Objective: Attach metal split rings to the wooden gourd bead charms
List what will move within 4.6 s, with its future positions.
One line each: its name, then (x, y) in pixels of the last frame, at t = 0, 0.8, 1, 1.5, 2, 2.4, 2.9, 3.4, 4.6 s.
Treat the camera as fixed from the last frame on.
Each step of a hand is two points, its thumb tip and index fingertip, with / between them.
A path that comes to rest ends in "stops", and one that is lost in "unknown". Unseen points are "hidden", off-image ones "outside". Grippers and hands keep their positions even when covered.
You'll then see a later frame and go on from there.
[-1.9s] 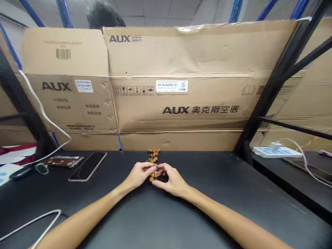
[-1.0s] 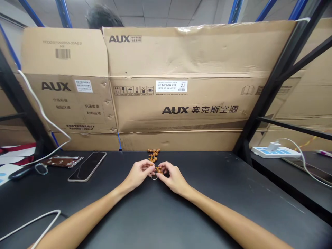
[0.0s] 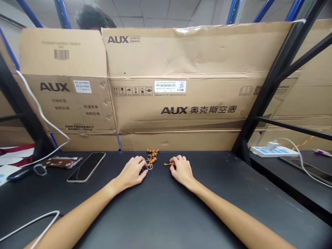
wooden gourd charm: (152, 160) (156, 174) (160, 173) (163, 172) (163, 172) (163, 173) (164, 171) (165, 170) hidden
wooden gourd charm: hidden (153, 155) (153, 155) (153, 155) (153, 155) (153, 155) (153, 155) (153, 155) (157, 171)
metal split ring: (149, 166) (155, 176) (156, 177) (156, 175) (156, 175) (156, 174) (157, 175) (157, 174) hidden
metal split ring: hidden (147, 161) (147, 161) (147, 161) (147, 161) (147, 161) (147, 161) (147, 161) (155, 176)
left hand: (147, 170)/(147, 168) (156, 180)/(155, 181) (154, 179)/(156, 181) stops
right hand: (173, 165)/(171, 163) (162, 176)/(157, 172) (160, 175)/(158, 175) (160, 173)/(159, 174) (160, 172)/(160, 174) (160, 173)/(159, 174) (161, 171)/(161, 173) (162, 169)/(162, 171) (159, 175)/(159, 176)

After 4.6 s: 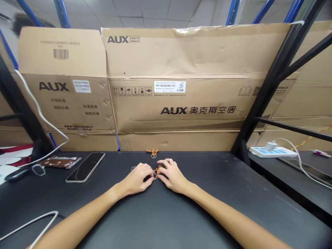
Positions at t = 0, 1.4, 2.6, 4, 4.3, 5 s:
wooden gourd charm: (157, 171) (157, 176) (163, 176) (163, 175) (164, 170) hidden
left hand: (154, 178)/(154, 180) (156, 179)/(154, 178) (155, 176)/(154, 177) (154, 176)/(155, 180) (153, 176)/(151, 180) (142, 166)/(145, 161)
right hand: (159, 175)/(158, 176) (158, 178)/(157, 180) (159, 177)/(160, 178) (159, 175)/(160, 176) (163, 168)/(163, 170) (166, 165)/(163, 165)

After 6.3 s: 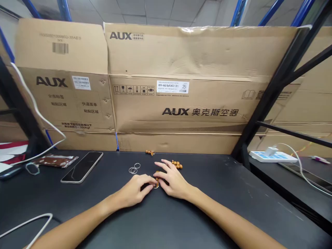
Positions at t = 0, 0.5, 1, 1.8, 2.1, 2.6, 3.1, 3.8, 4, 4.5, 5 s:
wooden gourd charm: (157, 181) (160, 182) (161, 180) (163, 182) (159, 184) (158, 182) (158, 181) (159, 180) (159, 180) (160, 175) (165, 170)
metal split ring: (156, 185) (152, 184) (154, 183) (154, 184) (153, 183) (153, 180) (153, 180) (153, 179) (153, 179) (155, 185) (141, 171)
left hand: (153, 186)/(158, 186) (152, 188)/(153, 186) (153, 185)/(151, 186) (152, 183)/(153, 187) (151, 182)/(153, 187) (152, 184)/(152, 187) (152, 184)/(153, 187) (151, 182)/(153, 186) (152, 184)/(153, 185) (154, 187)/(154, 191) (143, 172)/(145, 168)
right hand: (161, 180)/(155, 177) (159, 183)/(158, 185) (157, 182)/(157, 183) (155, 184)/(157, 183) (155, 187)/(156, 187) (157, 181)/(157, 186) (158, 181)/(157, 186) (158, 180)/(158, 184) (158, 181)/(158, 186) (160, 175)/(159, 180) (164, 170)/(163, 165)

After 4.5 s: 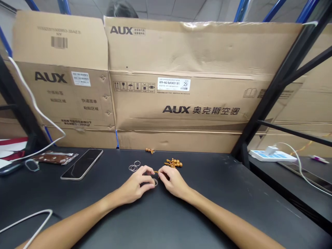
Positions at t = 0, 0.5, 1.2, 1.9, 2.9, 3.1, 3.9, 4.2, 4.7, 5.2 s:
wooden gourd charm: (160, 173) (164, 168) (162, 164) (162, 164) hidden hidden hidden hidden hidden hidden
wooden gourd charm: (150, 150) (150, 150) (150, 150) (156, 164) (152, 170) (152, 169) (153, 176) (153, 176) (153, 181) (154, 181)
metal split ring: (155, 183) (141, 169) hidden hidden hidden hidden hidden hidden hidden hidden
left hand: (153, 184)/(153, 189) (142, 170)/(144, 166) (138, 164)/(143, 159) (152, 166)/(156, 167) (153, 171)/(152, 171) (153, 170)/(154, 169) (154, 172)/(157, 175) (155, 172)/(156, 174) (155, 172)/(158, 177) (155, 172)/(156, 178)
right hand: (159, 173)/(158, 178) (164, 168)/(163, 163) (166, 165)/(162, 163) (166, 165)/(162, 162) (155, 181)/(156, 178) (158, 175)/(158, 177) (161, 172)/(156, 174) (160, 172)/(161, 174) (157, 175)/(158, 178) (158, 175)/(159, 178)

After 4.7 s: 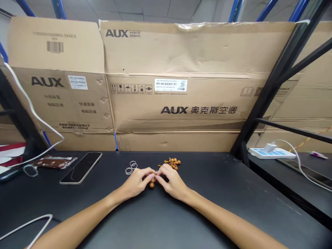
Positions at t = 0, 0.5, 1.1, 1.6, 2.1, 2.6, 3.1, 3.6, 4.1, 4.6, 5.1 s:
wooden gourd charm: (153, 183) (153, 183) (152, 179) (152, 179) (153, 181) (153, 181) (150, 178) (151, 176) (153, 176) (154, 177) (155, 173)

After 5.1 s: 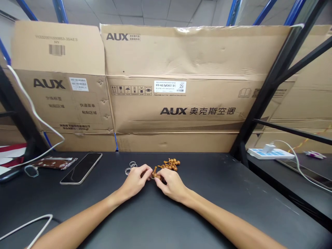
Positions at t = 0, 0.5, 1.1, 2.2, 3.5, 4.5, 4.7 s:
wooden gourd charm: (155, 174) (157, 172) (162, 171) (162, 168) hidden hidden hidden
metal split ring: (153, 175) (153, 175) (142, 169) hidden hidden hidden hidden
left hand: (152, 170)/(153, 176) (153, 178)/(155, 178) (143, 169)/(140, 172) (149, 174)/(150, 173) (140, 164)/(142, 161) (153, 180)/(154, 168) (151, 177)/(152, 167)
right hand: (157, 178)/(158, 181) (158, 175)/(161, 180) (163, 170)/(166, 176) (161, 172)/(164, 173) (168, 164)/(162, 161) (158, 180)/(157, 166) unknown

